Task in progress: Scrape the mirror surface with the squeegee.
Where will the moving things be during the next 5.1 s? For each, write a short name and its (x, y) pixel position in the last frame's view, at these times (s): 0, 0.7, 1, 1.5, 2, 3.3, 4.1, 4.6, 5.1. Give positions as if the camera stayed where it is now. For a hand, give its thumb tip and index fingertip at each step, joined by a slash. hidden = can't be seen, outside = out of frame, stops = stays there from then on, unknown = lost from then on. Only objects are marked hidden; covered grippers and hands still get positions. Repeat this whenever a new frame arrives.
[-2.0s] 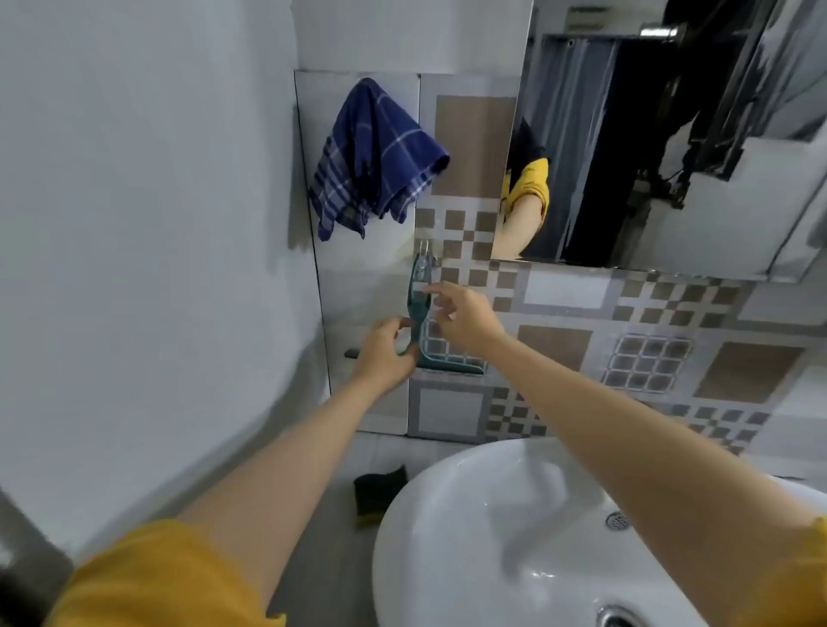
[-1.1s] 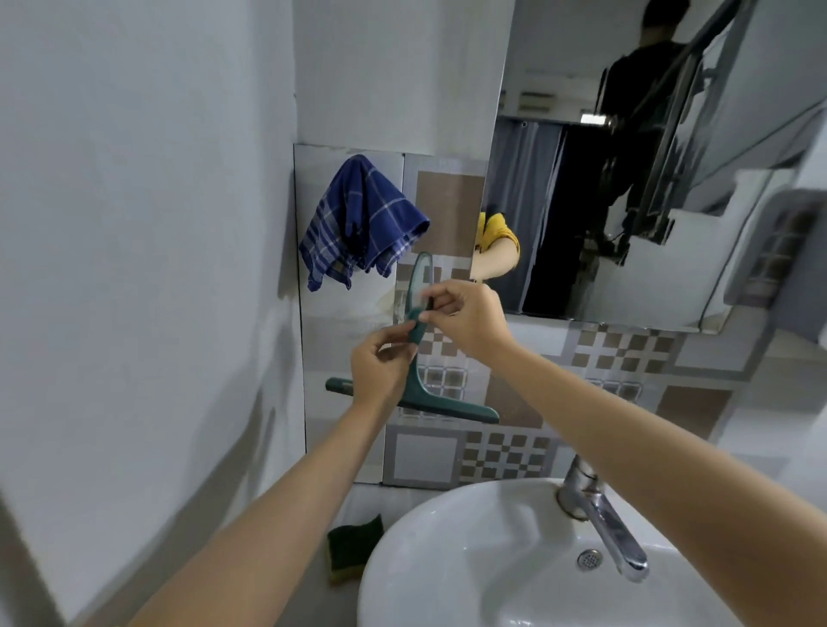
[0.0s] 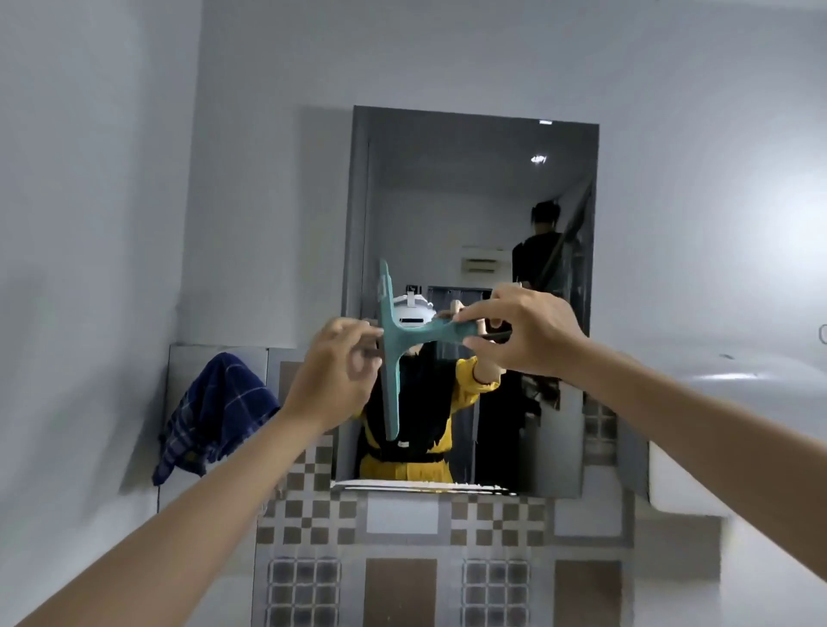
teal squeegee: (413, 336) (373, 166) (377, 165) (430, 167) (530, 171) (490, 231) (388, 254) (457, 261) (549, 277)
left hand: (379, 361)/(380, 333) (347, 370)/(346, 296) (346, 368)/(343, 296) (339, 367)/(344, 295) (344, 369)/(344, 293) (341, 367)/(340, 297) (344, 368)/(339, 301) (350, 395)/(340, 323) unknown
right hand: (466, 337)/(455, 317) (397, 159)/(396, 142) (404, 161)/(403, 144) (458, 169)/(458, 150) (561, 180)/(565, 165) (479, 237)/(488, 246) (389, 281)/(407, 280) (475, 289)/(485, 273) (569, 307)/(580, 294)

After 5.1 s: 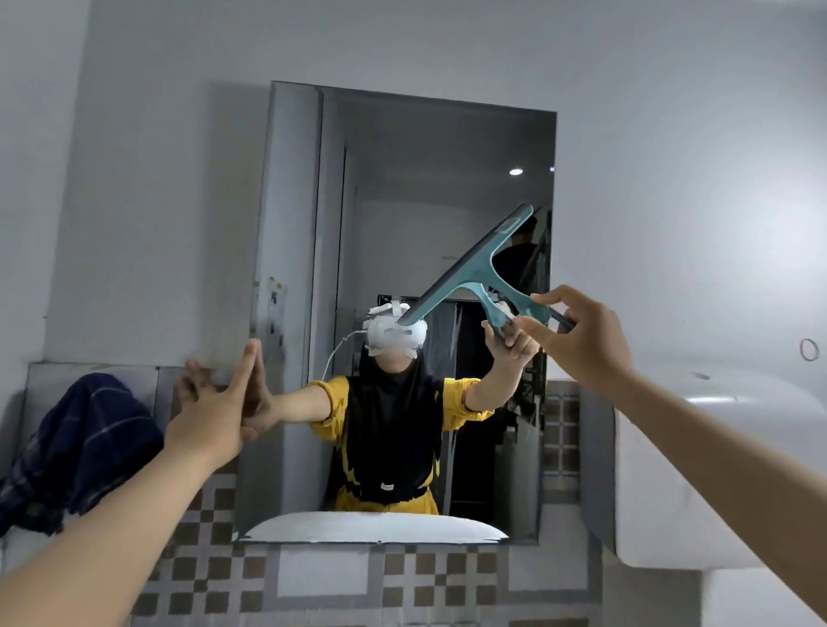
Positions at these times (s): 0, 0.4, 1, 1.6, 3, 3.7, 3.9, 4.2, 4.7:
teal squeegee: (496, 282) (511, 303) (445, 321) (267, 318) (511, 382) (453, 391) (430, 387) (300, 372) (312, 392)
right hand: (519, 317)/(532, 302) (525, 346)/(541, 342) (432, 331)/(447, 347) (246, 347)/(267, 352) (519, 430)/(537, 423) (441, 409)/(456, 425) (414, 397)/(426, 414) (281, 396)/(301, 406) (304, 445)/(318, 443)

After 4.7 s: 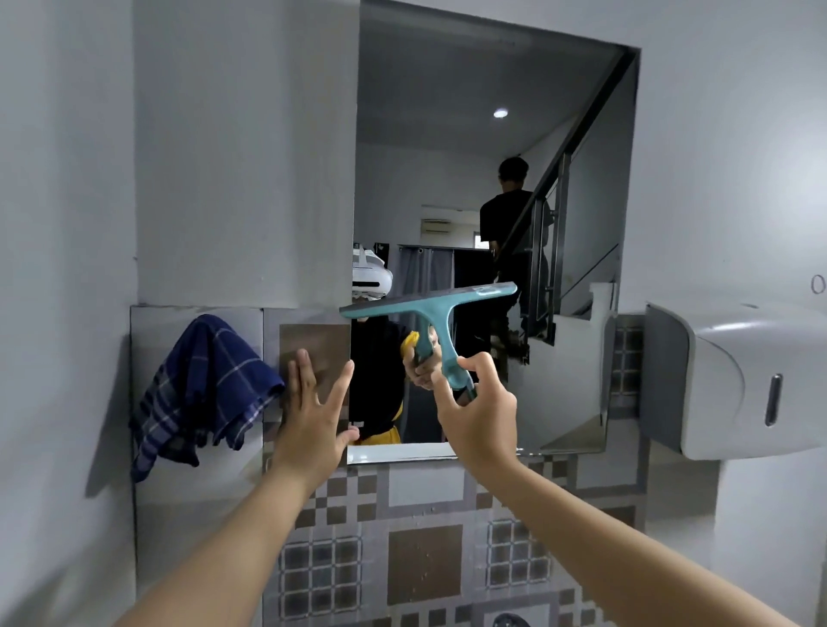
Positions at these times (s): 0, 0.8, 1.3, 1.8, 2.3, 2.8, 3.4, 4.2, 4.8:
teal squeegee: (442, 327) (529, 352) (574, 374) (555, 399) (485, 396) (402, 388) (443, 386) (555, 426) (567, 463)
left hand: (356, 430)/(348, 361) (356, 431)/(342, 359) (354, 433)/(343, 360) (353, 433)/(345, 360) (350, 435)/(345, 368) (347, 471)/(342, 402) (350, 454)/(345, 404) (353, 457)/(343, 409) (345, 460)/(344, 409)
right hand: (438, 375)/(455, 372) (546, 402)/(561, 386) (586, 425)/(604, 414) (545, 423)/(556, 433) (465, 409)/(475, 422) (376, 425)/(394, 434) (454, 440)/(473, 426) (575, 480)/(589, 462) (567, 509)/(582, 514)

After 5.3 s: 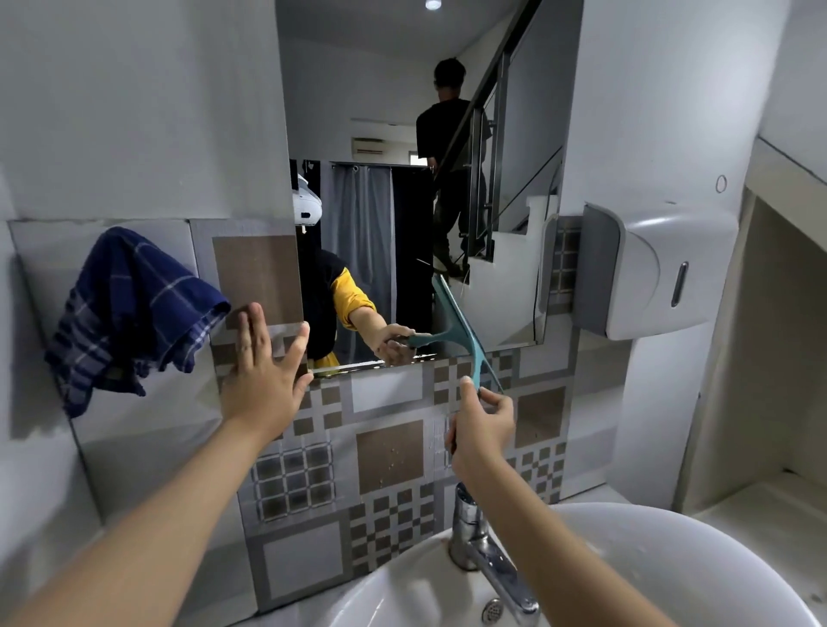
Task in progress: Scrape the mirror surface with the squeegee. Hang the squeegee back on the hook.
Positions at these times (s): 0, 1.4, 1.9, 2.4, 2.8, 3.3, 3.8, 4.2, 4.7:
teal squeegee: (477, 359) (402, 411) (350, 466) (295, 499) (245, 505) (252, 491) (254, 483) stops
left hand: (306, 375)/(297, 325) (279, 391)/(277, 318) (366, 462)/(371, 438) (296, 521)/(298, 510) (241, 509)/(241, 480) (239, 476)/(223, 447) (222, 482)/(205, 457) (112, 338)/(91, 320) (140, 298)/(127, 282)
right hand: (467, 378)/(474, 391) (390, 460)/(406, 458) (385, 517)/(388, 488) (384, 473)/(374, 428) (267, 416)/(277, 378) (226, 414)/(233, 374) (222, 396)/(237, 369) (155, 248)/(166, 233) (118, 243)/(106, 222)

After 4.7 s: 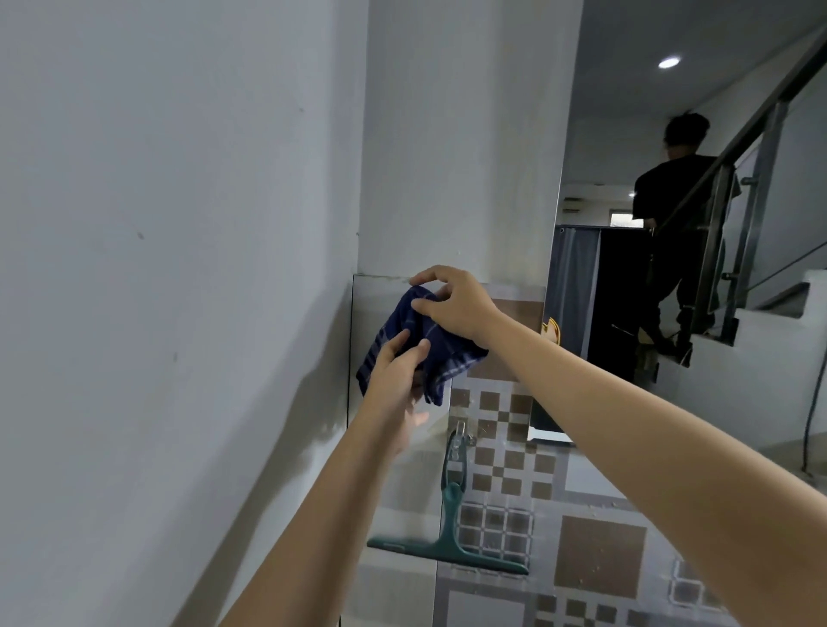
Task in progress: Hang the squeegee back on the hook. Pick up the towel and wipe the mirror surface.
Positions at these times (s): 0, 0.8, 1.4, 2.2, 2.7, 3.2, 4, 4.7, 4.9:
blue plaid towel: (420, 343) (466, 390) (724, 448) outside outside outside (624, 74) outside outside
left hand: (428, 343)/(417, 328) (444, 340)/(453, 305) (685, 329)/(715, 291) outside (640, 278)/(610, 174) (573, 338)/(550, 218) (567, 335)/(525, 237) (563, 312)/(571, 199) (569, 314)/(570, 200)
right hand: (415, 298)/(410, 281) (501, 361)/(496, 318) outside outside outside (815, 1)/outside (579, 126)/(567, 68) (825, 110)/outside outside

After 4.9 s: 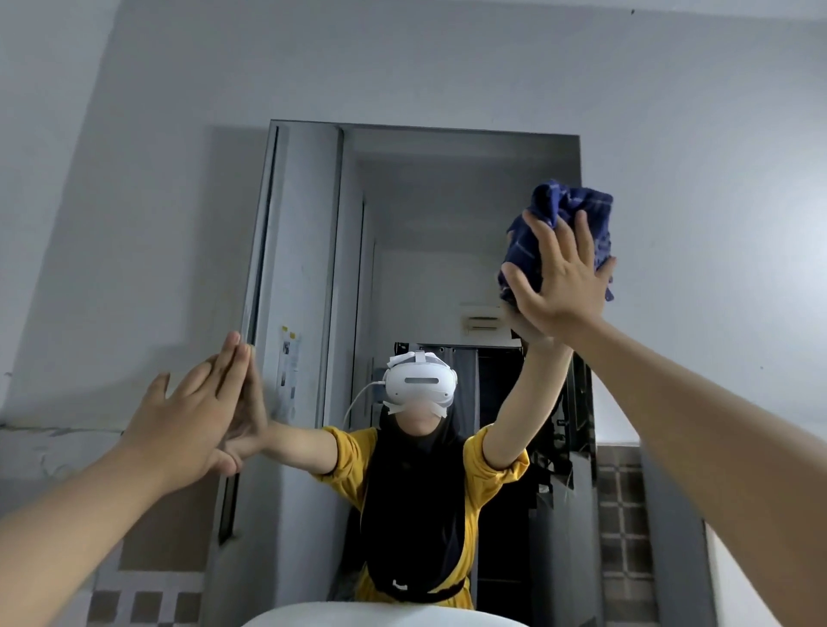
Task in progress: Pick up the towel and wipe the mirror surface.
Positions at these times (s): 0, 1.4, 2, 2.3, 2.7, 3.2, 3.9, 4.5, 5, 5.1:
blue plaid towel: (560, 243) (295, 313) (457, 323) (541, 329) (508, 379) (353, 356) (315, 376) (536, 410) (458, 436) (416, 429)
left hand: (251, 469)/(233, 335) (234, 512)/(228, 380) (231, 515)/(229, 378) (233, 515)/(228, 376) (234, 514)/(226, 376) (216, 539)/(214, 431) (222, 562)/(216, 442) stops
right hand: (510, 261)/(528, 213) (261, 371)/(250, 316) (415, 367)/(420, 311) (493, 354)/(514, 305) (445, 372)/(488, 333) (284, 375)/(316, 324) (273, 445)/(268, 385) (485, 437)/(513, 384) (397, 439)/(441, 394) (353, 436)/(395, 390)

